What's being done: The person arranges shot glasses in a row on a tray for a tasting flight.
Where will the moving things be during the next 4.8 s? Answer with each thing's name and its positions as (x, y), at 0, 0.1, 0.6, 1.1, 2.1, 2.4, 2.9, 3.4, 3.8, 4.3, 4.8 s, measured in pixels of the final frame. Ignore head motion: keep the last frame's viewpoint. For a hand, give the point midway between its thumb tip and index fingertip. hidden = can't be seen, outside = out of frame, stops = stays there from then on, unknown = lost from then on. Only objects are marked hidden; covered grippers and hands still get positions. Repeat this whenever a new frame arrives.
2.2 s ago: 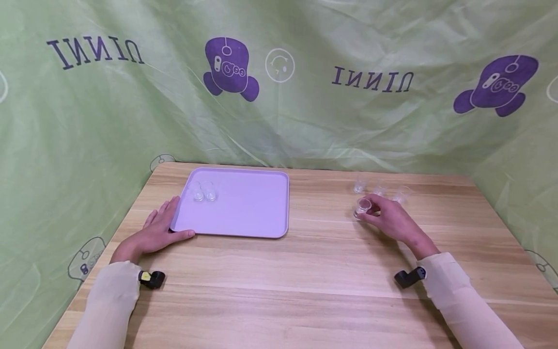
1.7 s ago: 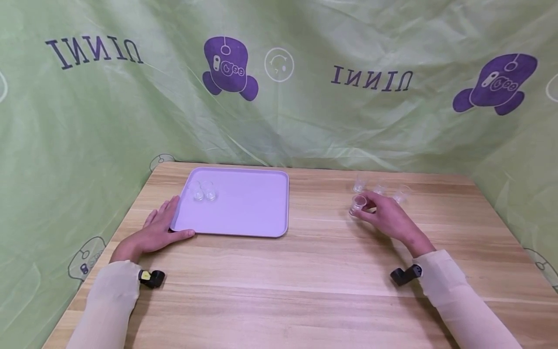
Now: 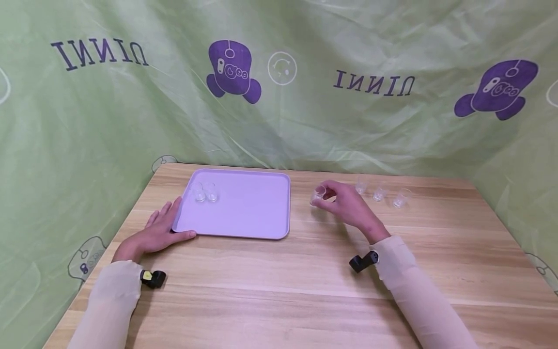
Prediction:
clear shot glass: (318, 196) (315, 195) (298, 193) (278, 190) (241, 197) (236, 193) (233, 193) (231, 189) (227, 191) stops
right hand: (314, 200) (311, 199) (293, 196) (275, 193) (239, 199) (233, 196) (229, 194) (229, 191) (225, 194) stops

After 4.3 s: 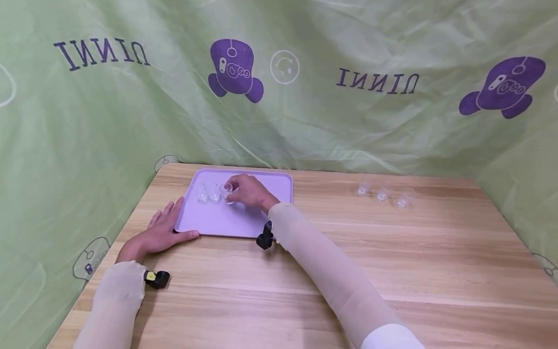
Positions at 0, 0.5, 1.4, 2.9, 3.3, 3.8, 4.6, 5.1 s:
right hand: (226, 197) (224, 196) (231, 194) (310, 200) (344, 198) (385, 186) (400, 190) (401, 193)

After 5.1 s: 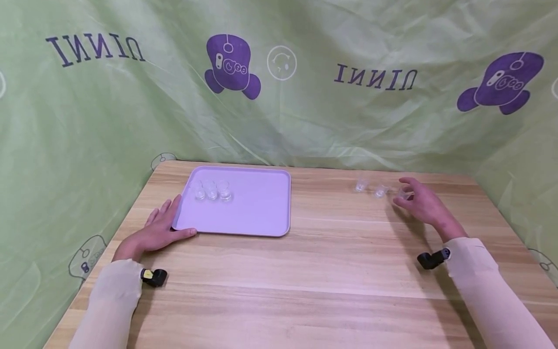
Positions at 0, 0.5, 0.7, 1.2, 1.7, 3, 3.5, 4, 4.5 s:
clear shot glass: (404, 195) (404, 194) (404, 195) (404, 194) (405, 194) (406, 186) (390, 179) (362, 173) (336, 171)
right hand: (399, 189) (403, 192) (403, 195) (402, 197) (403, 198) (402, 186) (384, 181) (355, 172) (331, 173)

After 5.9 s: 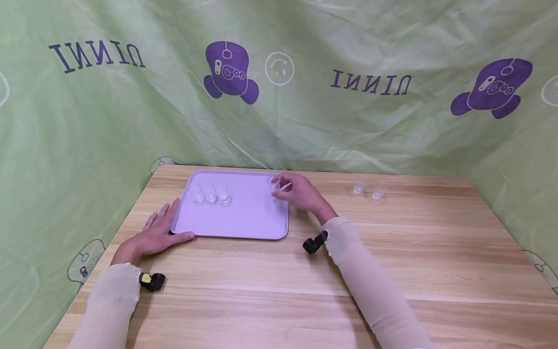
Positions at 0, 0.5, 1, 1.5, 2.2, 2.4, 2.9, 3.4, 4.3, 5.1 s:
clear shot glass: (275, 186) (258, 192) (249, 193) (242, 192) (239, 193) stops
right hand: (272, 190) (256, 196) (246, 198) (239, 194) (235, 195) (234, 196) (235, 198) (238, 199) (260, 191) (302, 191)

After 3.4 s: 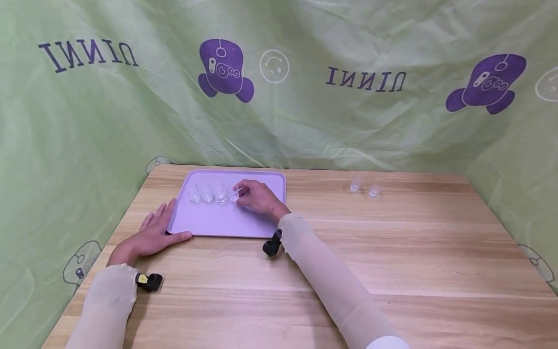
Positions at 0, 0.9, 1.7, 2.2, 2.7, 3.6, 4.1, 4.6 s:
right hand: (234, 198) (257, 190) (299, 189) (334, 184) (365, 174) (378, 183) (377, 186) (376, 189)

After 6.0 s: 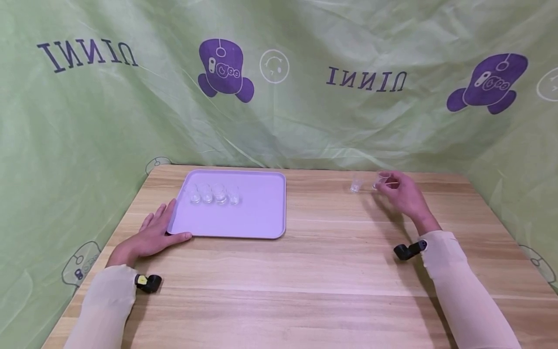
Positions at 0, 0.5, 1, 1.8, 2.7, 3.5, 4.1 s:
clear shot glass: (381, 182) (373, 176) (360, 173) (325, 171) (285, 183) (262, 188) (251, 194)
right hand: (379, 180) (372, 175) (357, 173) (321, 173) (282, 187) (258, 192) (248, 197)

